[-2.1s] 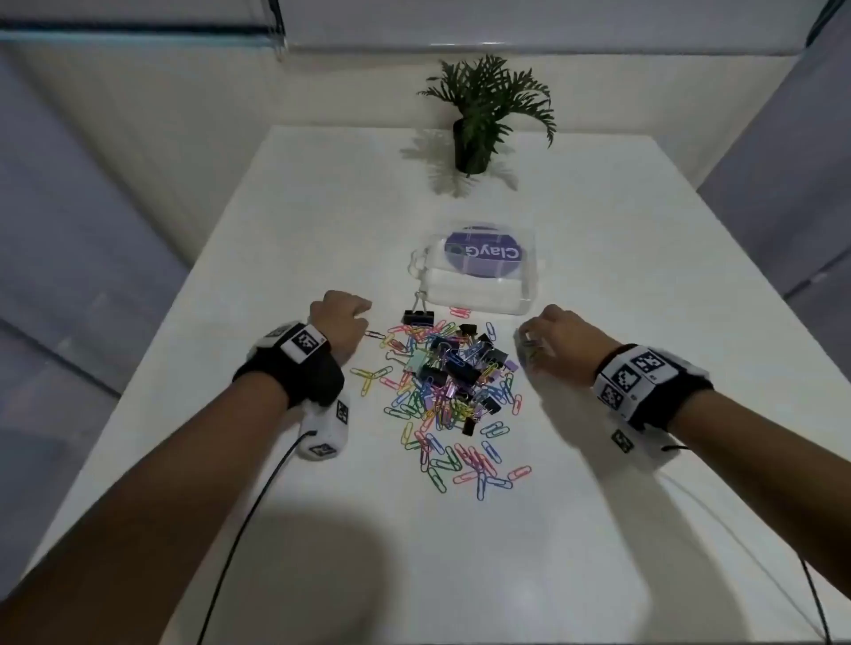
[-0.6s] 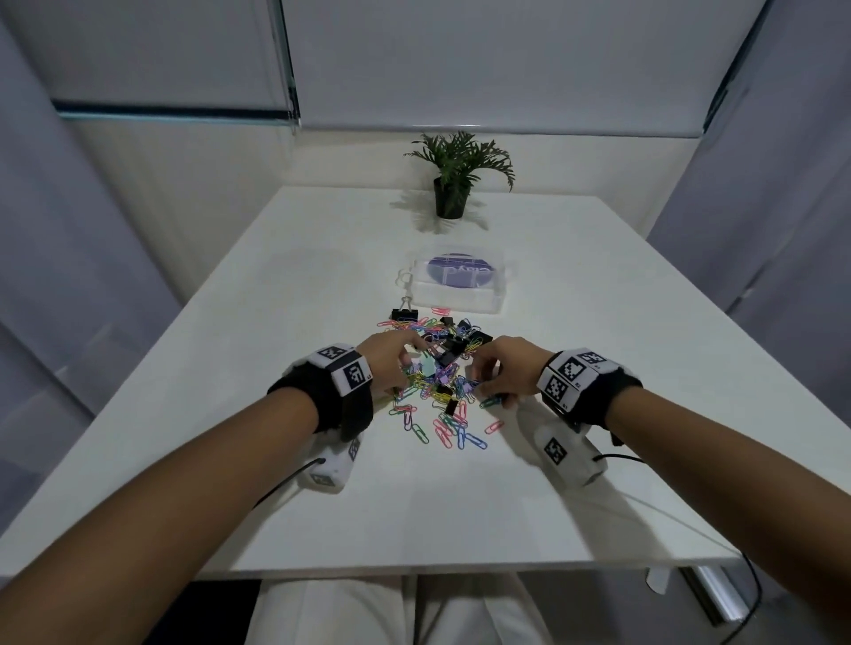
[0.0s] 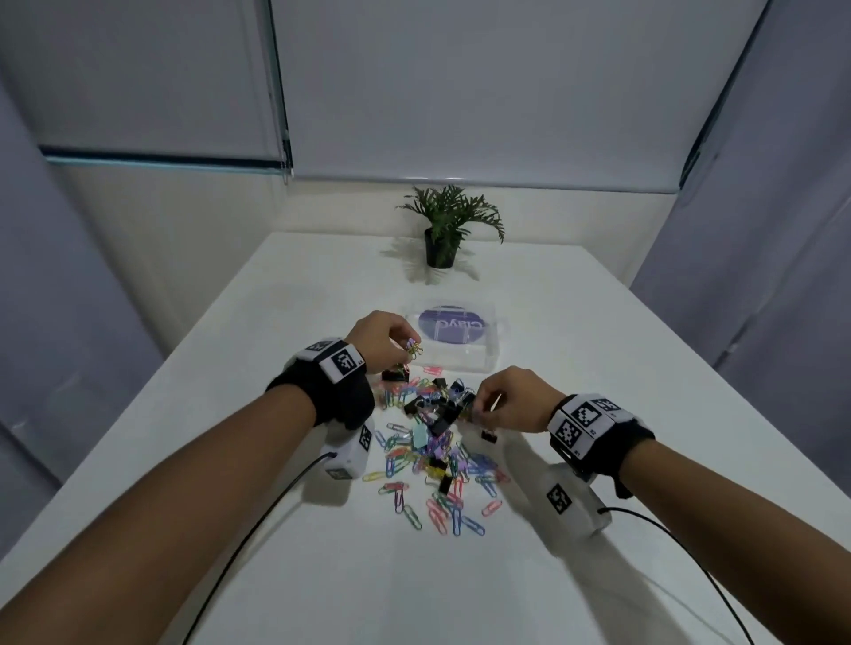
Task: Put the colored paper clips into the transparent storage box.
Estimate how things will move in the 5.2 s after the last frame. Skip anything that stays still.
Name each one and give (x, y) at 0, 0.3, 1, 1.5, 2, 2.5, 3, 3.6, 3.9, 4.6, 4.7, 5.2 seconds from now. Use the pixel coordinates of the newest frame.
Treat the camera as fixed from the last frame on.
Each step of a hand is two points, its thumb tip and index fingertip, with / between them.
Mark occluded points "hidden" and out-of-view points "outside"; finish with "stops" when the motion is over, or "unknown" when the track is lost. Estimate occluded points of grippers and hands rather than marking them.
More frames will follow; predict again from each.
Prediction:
transparent storage box with purple label: (455, 338) (455, 338) (447, 328) (448, 352) (426, 358) stops
large black binder clip: (395, 375) (395, 375) (395, 375) (395, 375) (395, 375) (395, 375) (395, 375) (395, 375) (372, 399) (346, 382) stops
bunch of colored paper clips: (414, 348) (429, 310) (428, 312) (438, 361) (433, 365) (421, 362) (408, 375) (408, 375) (408, 375) (408, 375) (408, 375) hidden
bunch of colored paper clips: hidden hidden hidden hidden hidden hidden hidden hidden hidden hidden (390, 419) (392, 402)
left hand: (408, 356)/(416, 343) (428, 326)/(431, 317) (420, 325)/(429, 321) (433, 371)/(444, 366) (426, 369)/(438, 365) (415, 355)/(430, 357) (414, 356)/(424, 354) (364, 409)/(364, 382) (374, 395)/(363, 389) (385, 437)/(398, 407) (386, 433)/(398, 412) (387, 400)/(392, 401)
right hand: (478, 419)/(477, 418) (481, 372)/(478, 369) (467, 343)/(461, 343) (464, 383)/(457, 384) (450, 370)/(444, 363) (450, 384)/(429, 383) (466, 371)/(463, 368) (521, 419)/(525, 411) (478, 423)/(473, 402) (428, 418)/(419, 396) (428, 402)/(416, 396) (433, 432)/(418, 423)

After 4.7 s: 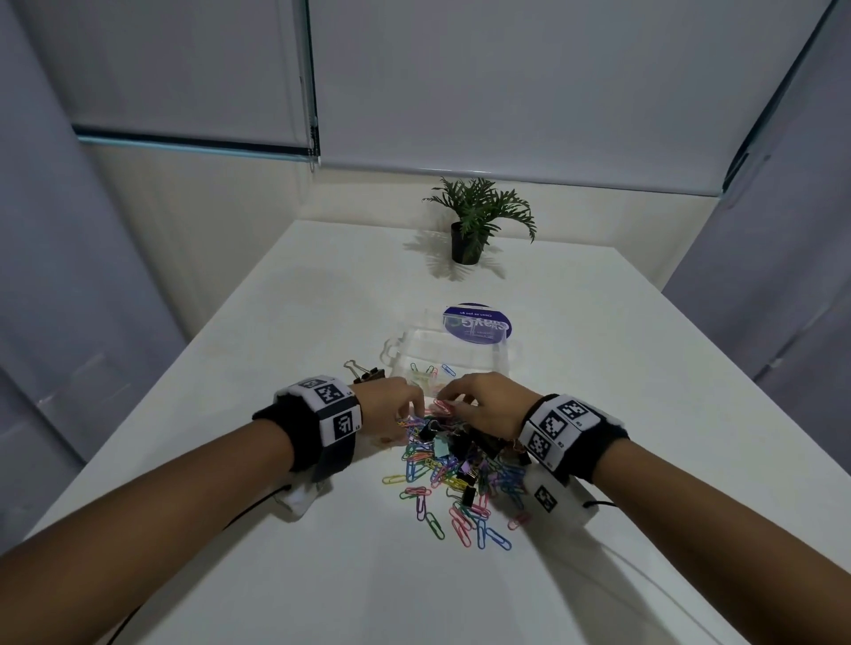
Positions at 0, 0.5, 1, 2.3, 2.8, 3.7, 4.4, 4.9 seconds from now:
mint green binder clip: (440, 446) (440, 446) (440, 446) (440, 446) (440, 446) hidden hidden (483, 430)
black binder clip: hidden hidden hidden (433, 441) (416, 440) (360, 427) (355, 444) hidden
bunch of colored paper clips: (414, 419) (416, 401) (435, 344) (449, 378) hidden hidden hidden hidden
left hand: (408, 433)/(421, 412) (411, 398)/(416, 400) (427, 343)/(436, 337) (442, 458)/(449, 440) (433, 454)/(438, 434) (359, 411)/(359, 405) (352, 453)/(364, 412) (401, 492)/(401, 448)
right hand: (454, 404)/(440, 396) (458, 435)/(441, 424) (477, 448)/(466, 436) (473, 456)/(468, 442) (463, 474)/(471, 462) (393, 479)/(382, 449) (411, 483)/(404, 454) (481, 446)/(479, 424)

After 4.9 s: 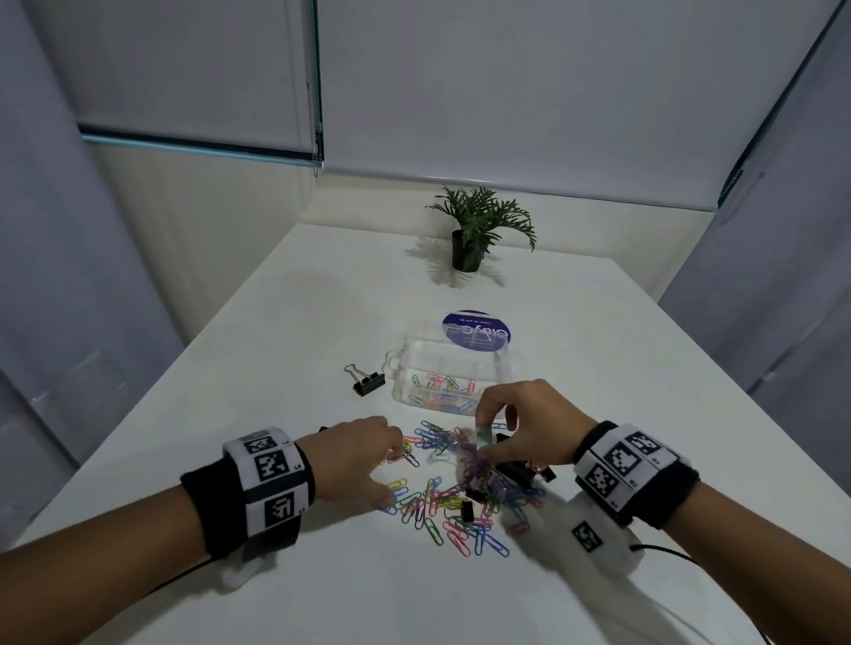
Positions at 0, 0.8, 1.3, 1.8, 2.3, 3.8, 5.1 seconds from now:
mint green binder clip: (484, 436) (506, 437) (511, 446) (544, 427) hidden (562, 441) hidden
black binder clip: hidden hidden hidden hidden (359, 446) (394, 374) (334, 430)
left hand: (400, 497)/(400, 452) (457, 440)/(458, 446) (453, 389)/(451, 400) (444, 348)/(442, 352) (414, 397)/(420, 398) (389, 375)/(396, 357) (417, 498)/(412, 450)
right hand: (481, 452)/(479, 430) (502, 452)/(500, 428) (506, 458)/(504, 438) (544, 430)/(556, 428) (513, 421)/(515, 416) (386, 416)/(385, 404) (446, 478)/(425, 446)

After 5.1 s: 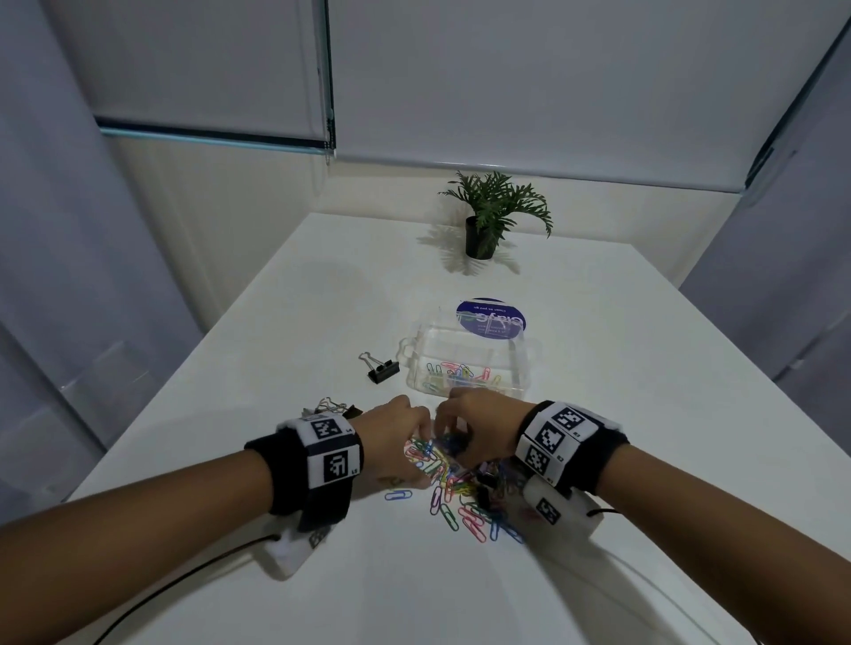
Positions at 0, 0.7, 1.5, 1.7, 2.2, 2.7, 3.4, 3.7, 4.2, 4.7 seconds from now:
large black binder clip: (529, 458) (529, 458) (529, 458) (523, 447) (528, 451) (585, 404) hidden hidden hidden (607, 436)
small black binder clip: hidden hidden hidden hidden hidden (505, 442) (505, 442) (516, 443) (492, 424) (397, 420)
small black binder clip: (484, 500) (484, 500) (484, 500) (484, 500) (463, 499) hidden hidden hidden hidden hidden
bunch of colored paper clips: (439, 452) (479, 363) hidden hidden hidden hidden hidden hidden hidden hidden
left hand: (433, 485)/(427, 437) (444, 393)/(450, 388) (484, 407)/(485, 406) (513, 494)/(496, 460) (476, 485)/(498, 469) (423, 406)/(446, 399) (481, 438)/(505, 418) (507, 443)/(534, 444) (488, 428)/(498, 415) (391, 416)/(399, 409)
right hand: (462, 465)/(440, 433) (486, 367)/(482, 362) (520, 413)/(503, 406) (536, 462)/(499, 424) (532, 474)/(513, 444) (568, 423)/(566, 417) (563, 428)/(553, 400) (552, 447)/(538, 429) (549, 514)/(531, 455) (537, 501)/(539, 479)

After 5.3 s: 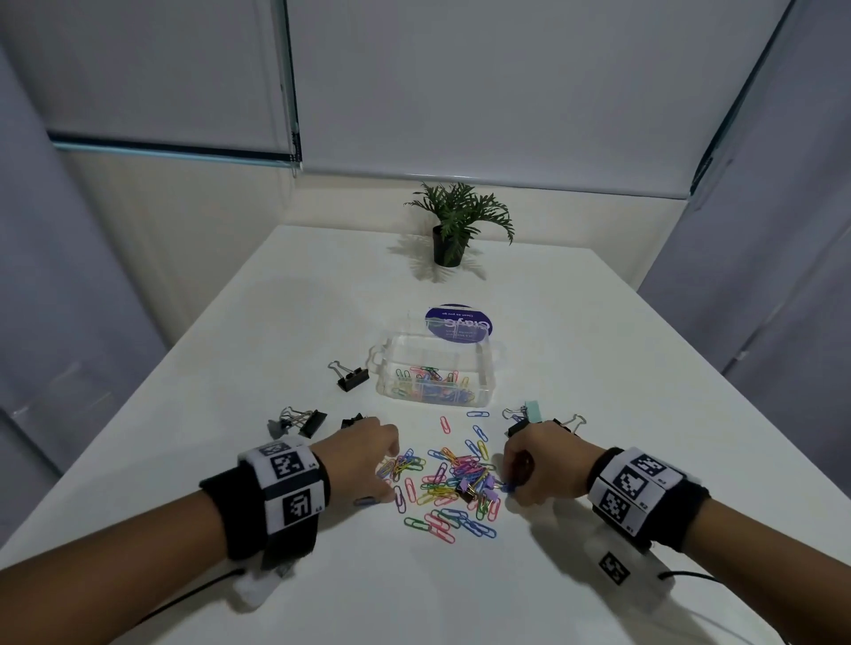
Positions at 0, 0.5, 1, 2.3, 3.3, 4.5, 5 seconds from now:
left hand: (396, 492)/(399, 449) (437, 474)/(441, 459) (429, 413)/(426, 417) (387, 492)/(396, 449) (435, 505)/(437, 449) (425, 417)/(429, 415) (413, 353)/(418, 352)
right hand: (518, 497)/(509, 486) (507, 488)/(505, 479) (475, 364)/(468, 361) (460, 460)/(444, 439) (460, 436)/(457, 430) (489, 467)/(472, 436) (439, 554)/(414, 481)

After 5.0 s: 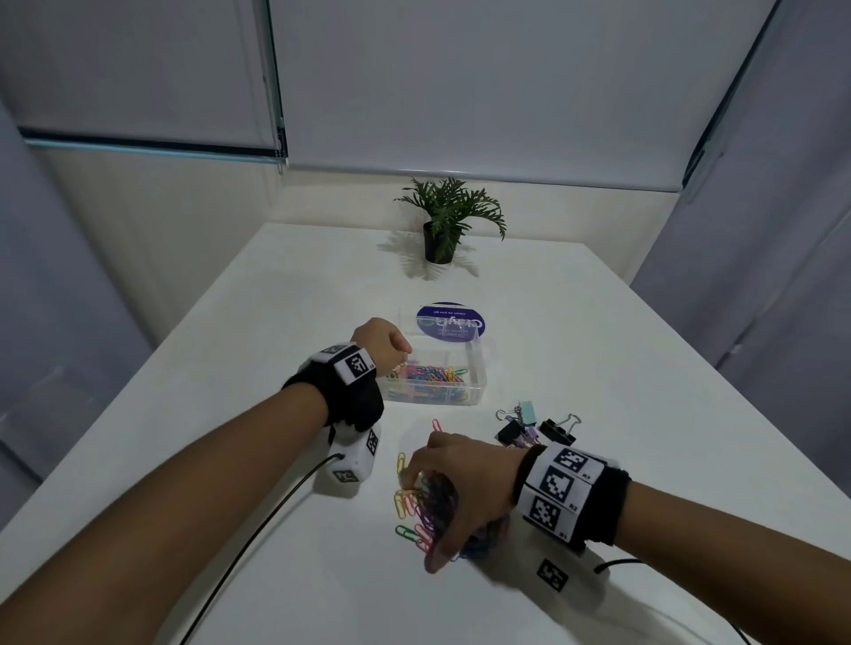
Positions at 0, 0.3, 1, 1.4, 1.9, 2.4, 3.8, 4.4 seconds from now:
tiny black binder clip: (491, 547) (491, 547) (491, 547) (491, 547) (491, 547) (491, 547) (405, 442) hidden
bunch of colored paper clips: (436, 505) (434, 507) (462, 472) (453, 374) (441, 374) hidden hidden hidden
left hand: (403, 355)/(409, 353) (413, 357)/(423, 358) (422, 580)/(429, 456) (451, 517)/(452, 486) (430, 552)/(445, 474) (418, 525)/(434, 499) (410, 443)/(411, 435) (505, 492)/(500, 476)
right hand: (432, 565)/(406, 488) (433, 548)/(410, 504) (471, 475)/(459, 472) (464, 378)/(455, 379) (467, 360)/(451, 364) (499, 581)/(504, 541) (545, 514)/(536, 511) (565, 476)/(549, 468)

